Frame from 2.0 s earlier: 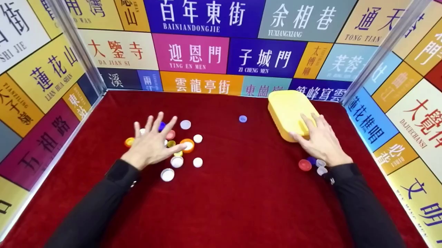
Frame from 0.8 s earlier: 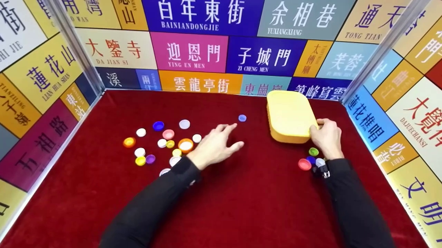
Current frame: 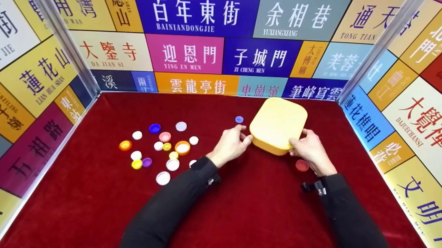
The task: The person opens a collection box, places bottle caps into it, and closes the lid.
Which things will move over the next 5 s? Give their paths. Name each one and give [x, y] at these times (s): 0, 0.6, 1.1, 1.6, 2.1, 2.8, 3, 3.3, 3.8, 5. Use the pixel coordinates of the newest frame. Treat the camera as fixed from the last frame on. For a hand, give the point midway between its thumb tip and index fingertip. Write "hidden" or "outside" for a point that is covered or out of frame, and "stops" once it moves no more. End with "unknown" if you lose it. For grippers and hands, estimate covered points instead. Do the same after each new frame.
yellow plastic box: [276, 133] [271, 140] [265, 146] [258, 154] [247, 162] [239, 168] stops
yellow plastic lid: [278, 123] [272, 131] [266, 138] [258, 147] [247, 155] [239, 161] [239, 160] [239, 160] [239, 160] [240, 155]
left hand: [253, 129] [248, 128] [241, 135] [231, 140] [219, 143] [210, 140] [210, 139] [211, 139] [212, 139] [208, 147]
right hand: [297, 133] [287, 141] [300, 132] [294, 132] [285, 142] [281, 160] [280, 160] [272, 151] [243, 180] [246, 167]

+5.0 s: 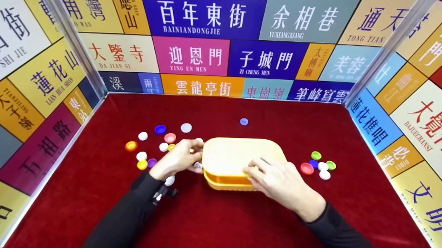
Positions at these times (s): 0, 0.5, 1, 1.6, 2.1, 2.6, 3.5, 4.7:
yellow plastic lid: [244, 157] [249, 151] [245, 130] [279, 105] [294, 108] [295, 120] stops
right hand: [251, 170] [260, 153] [273, 137] [300, 108] [311, 112] [314, 125] [314, 125] [248, 119]

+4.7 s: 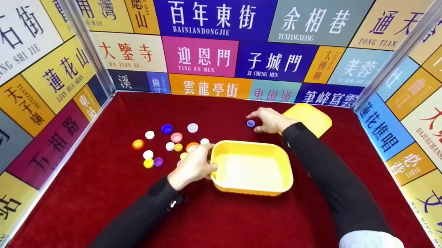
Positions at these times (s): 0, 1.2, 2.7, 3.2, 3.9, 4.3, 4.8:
pale blue bottle cap: [251, 123] [259, 125] [259, 168] stops
right hand: [254, 121] [261, 123] [260, 162] [285, 145] [339, 160] [338, 168] [339, 162]

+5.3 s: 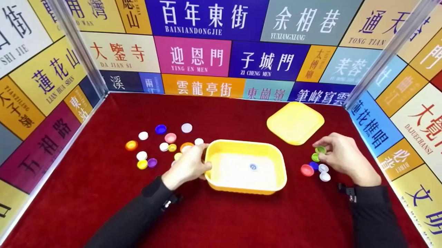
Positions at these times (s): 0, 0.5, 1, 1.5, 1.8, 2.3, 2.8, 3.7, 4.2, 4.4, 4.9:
green bottle cap: [320, 150] [288, 152] [265, 168] [264, 176] stops
green bottle cap: [316, 157] [316, 157] [316, 157] [316, 157] [316, 157] [316, 157] [316, 157] [316, 155] [315, 148] [309, 146] [276, 153]
right hand: [320, 149] [288, 151] [265, 167] [265, 165] [270, 158] [293, 143] [309, 140] [314, 152] [311, 144] [306, 142] [274, 152]

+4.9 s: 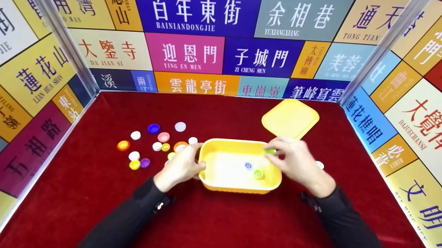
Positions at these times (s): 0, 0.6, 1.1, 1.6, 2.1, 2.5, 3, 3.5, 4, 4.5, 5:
green bottle cap: [271, 151] [248, 179] stops
red bottle cap: [303, 167] [303, 167] [303, 167] [303, 167] [303, 167] [303, 167] [301, 167] [299, 157] [285, 146] [253, 152] [239, 169]
right hand: [268, 150] [249, 171] [251, 166] [258, 160] [285, 145] [296, 158] [302, 166] [298, 155] [284, 144] [252, 152] [241, 165]

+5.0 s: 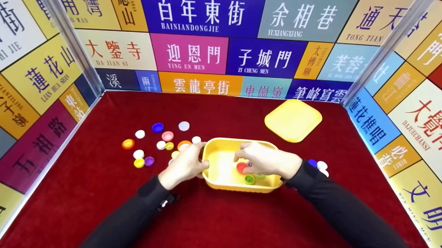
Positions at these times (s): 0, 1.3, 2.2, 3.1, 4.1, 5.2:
dark blue bottle cap: [312, 163] [312, 163] [312, 163] [308, 158] [263, 161] [262, 165]
right hand: [244, 163] [274, 146] [311, 160] [309, 156] [266, 158] [271, 154]

